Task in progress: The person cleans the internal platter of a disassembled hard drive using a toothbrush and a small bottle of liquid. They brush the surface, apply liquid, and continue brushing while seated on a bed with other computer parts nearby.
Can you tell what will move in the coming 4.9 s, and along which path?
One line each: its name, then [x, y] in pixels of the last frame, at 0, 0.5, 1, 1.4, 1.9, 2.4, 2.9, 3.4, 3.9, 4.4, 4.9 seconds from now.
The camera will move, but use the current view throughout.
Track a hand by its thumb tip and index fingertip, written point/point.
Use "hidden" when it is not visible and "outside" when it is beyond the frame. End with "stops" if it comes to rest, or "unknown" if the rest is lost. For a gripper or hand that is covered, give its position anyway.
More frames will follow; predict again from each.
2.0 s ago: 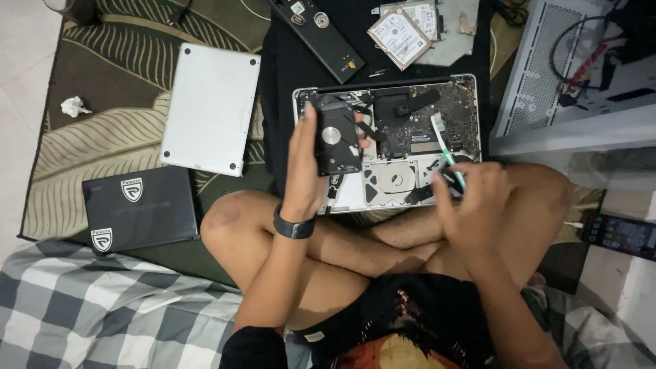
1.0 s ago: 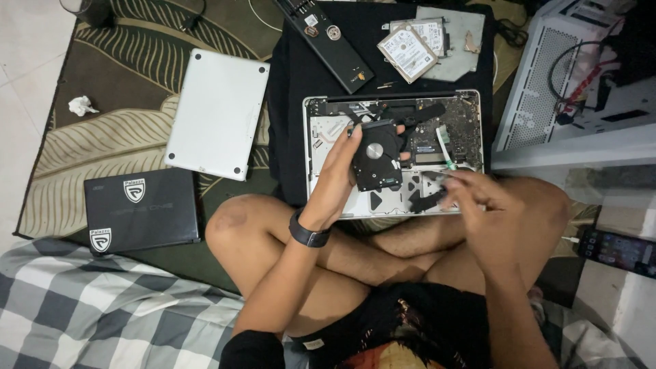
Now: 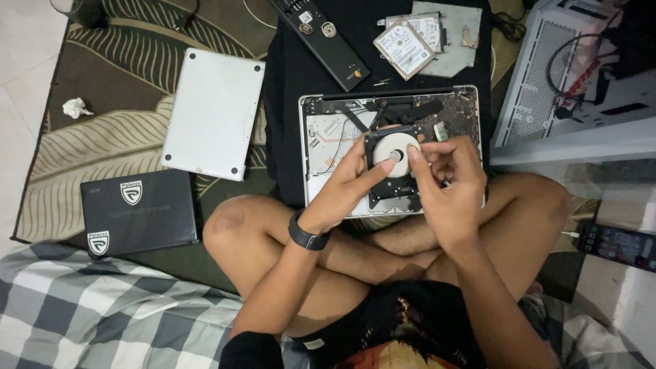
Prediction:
opened black hard drive body: [394, 165] [393, 162] [390, 159] [383, 152] [383, 153] [382, 152] [382, 152] [382, 153] [382, 154] [378, 154] [385, 154]
shiny hard drive platter: [396, 155] [394, 156] [389, 154] [381, 146] [381, 146] [381, 146] [381, 147] [381, 148] [381, 149] [376, 149] [383, 149]
left hand: [388, 159]/[393, 121] [386, 157]/[395, 119] [373, 144]/[387, 119] [356, 136]/[385, 111] [346, 130]/[372, 106] [342, 130]/[375, 108] [341, 127]/[384, 109] [338, 129]/[382, 110] [335, 130]/[382, 115] [362, 128]/[373, 117] [375, 129]/[390, 117]
right hand: [415, 149]/[427, 149] [412, 153]/[425, 147] [399, 167]/[426, 139] [394, 192]/[397, 174] [379, 200]/[398, 195] [389, 191]/[400, 155] [384, 197]/[394, 160] [392, 202]/[391, 174] [385, 194]/[406, 150] [399, 105]/[398, 106] [323, 30]/[333, 15]

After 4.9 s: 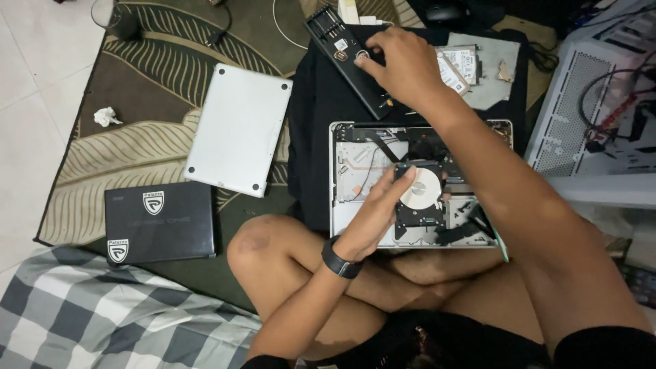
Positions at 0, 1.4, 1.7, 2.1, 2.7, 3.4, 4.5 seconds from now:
thin metal spacer ring: [363, 57] [365, 56] [364, 56] [361, 58] [364, 42] [364, 46] [434, 202]
left hand: [413, 171]/[425, 155] [411, 174]/[414, 155] [411, 174]/[423, 155] [410, 175]/[424, 162] [411, 177]/[425, 162] [410, 179]/[406, 162] [386, 187]/[393, 170]
right hand: [358, 60]/[369, 46] [365, 44]/[373, 52] [364, 45]/[373, 52] [355, 48]/[367, 53] [356, 40]/[366, 30] [354, 51]/[361, 31] [438, 205]/[440, 197]

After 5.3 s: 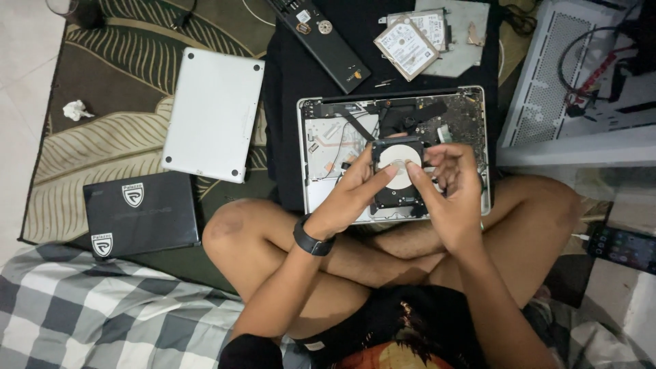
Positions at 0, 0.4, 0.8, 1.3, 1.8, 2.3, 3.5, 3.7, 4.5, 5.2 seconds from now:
opened black hard drive body: [399, 172] [393, 170] [394, 168] [388, 160] [388, 156] [391, 158] [394, 162] [394, 161] stops
shiny hard drive platter: [399, 167] [393, 165] [394, 162] [387, 154] [387, 152] [390, 153] [393, 157] [393, 156] [391, 154] [391, 151]
thin metal spacer ring: [399, 167] [393, 165] [394, 162] [387, 154] [387, 152] hidden hidden hidden [391, 154] [391, 151]
left hand: [389, 161]/[395, 129] [389, 155]/[396, 130] [384, 148]/[392, 130] [359, 138]/[378, 118] [356, 127]/[398, 122] [390, 150]/[391, 133] [392, 153]/[394, 139] [391, 150]/[395, 136] [416, 164]/[405, 133] [398, 152]/[401, 128]
right hand: [411, 164]/[433, 150] [403, 175]/[436, 143] [402, 189]/[407, 162] [398, 192]/[404, 166] [403, 203]/[403, 176] [398, 199]/[405, 166] [392, 197]/[413, 159] [397, 197]/[412, 163] [443, 185]/[454, 180] [460, 188]/[471, 191]

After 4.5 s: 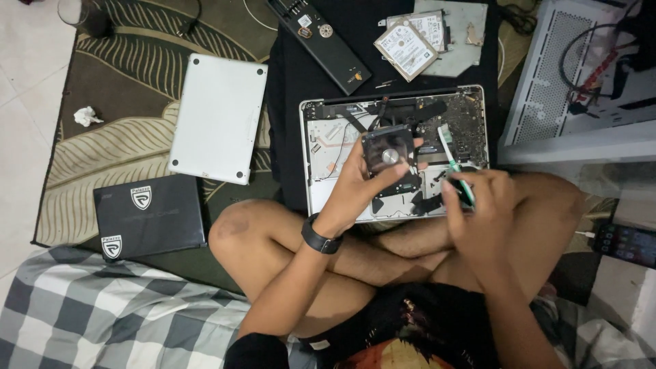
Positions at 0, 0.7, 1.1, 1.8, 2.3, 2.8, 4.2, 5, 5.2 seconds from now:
opened black hard drive body: [391, 159] [391, 158] [394, 159] [397, 156] [395, 155] [387, 151] [368, 157] stops
shiny hard drive platter: [390, 156] [389, 153] [394, 154] [396, 152] [394, 150] [385, 145] [367, 152] stops
green and white toothbrush: [458, 174] [455, 173] [445, 179] [431, 183] [425, 177] [439, 190] [427, 182] stops
left hand: [414, 164]/[404, 135] [397, 153]/[399, 129] [360, 152]/[368, 129] [360, 131]/[387, 114] [354, 130]/[383, 113] [354, 133]/[371, 110] [358, 140]/[365, 120] [352, 141]/[359, 126] [353, 143]/[354, 125]
right hand: [443, 185]/[454, 180] [461, 188]/[472, 191] [461, 199]/[459, 184] [446, 200]/[443, 191] [445, 194]/[438, 193] [451, 209]/[448, 201] [375, 56]/[371, 46] [323, 32]/[333, 30] [324, 31]/[332, 31]

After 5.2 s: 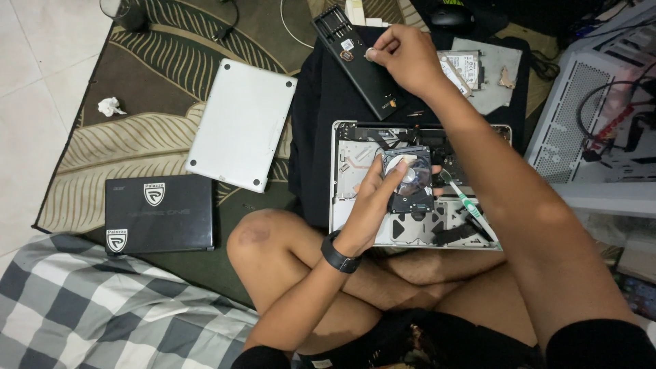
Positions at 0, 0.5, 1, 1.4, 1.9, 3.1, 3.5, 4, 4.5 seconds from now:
opened black hard drive body: [408, 179] [410, 179] [411, 179] [409, 179] [418, 178] [436, 192] [433, 190] [428, 185] [426, 186]
shiny hard drive platter: [408, 174] [409, 174] [410, 174] [409, 174] [418, 173] [437, 185] [433, 183] [428, 180] [426, 180]
small round metal platter clamp: [370, 54] [371, 51] [365, 49] [382, 39] [441, 164] [438, 187] [438, 184] [429, 180] [431, 181]
left hand: [402, 162]/[394, 145] [404, 161]/[412, 147] [404, 161]/[387, 145] [405, 160]/[412, 143] [426, 180]/[418, 141] [435, 187]/[440, 146] [410, 183]/[414, 156] [396, 175]/[403, 154] [396, 170]/[409, 149]
right hand: [368, 52]/[375, 53] [369, 47]/[374, 48] [368, 43]/[375, 43] [386, 36]/[388, 36] [443, 165]/[448, 156] [446, 183]/[468, 174] [448, 183]/[462, 175] [446, 192]/[451, 174] [438, 195]/[442, 176]

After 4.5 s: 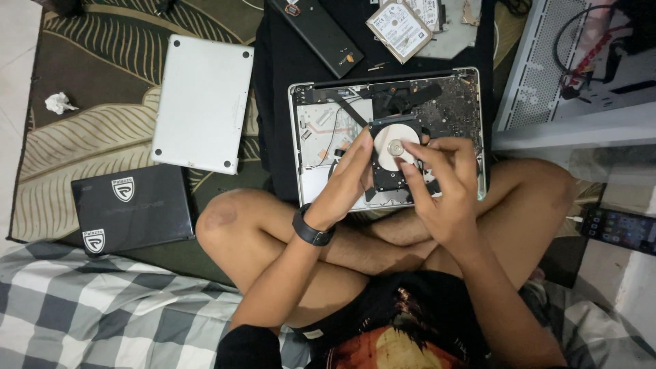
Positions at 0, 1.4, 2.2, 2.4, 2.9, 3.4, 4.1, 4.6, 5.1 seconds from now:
small round metal platter clamp: [396, 148] [386, 156] [401, 150] [401, 150] [396, 149] [409, 149] [395, 172] [402, 162] [393, 159]
left hand: [362, 140]/[375, 116] [374, 134]/[383, 107] [382, 137]/[381, 113] [376, 140]/[378, 118] [365, 140]/[374, 118] [360, 139]/[366, 123] [365, 129]/[378, 108] [364, 138]/[367, 123] [373, 135]/[375, 127]
right hand: [407, 162]/[408, 141] [401, 164]/[410, 132] [403, 152]/[409, 138] [405, 150]/[409, 136] [410, 150]/[402, 136] [402, 158]/[411, 144] [398, 186]/[398, 166] [417, 183]/[395, 172] [411, 185]/[394, 178]

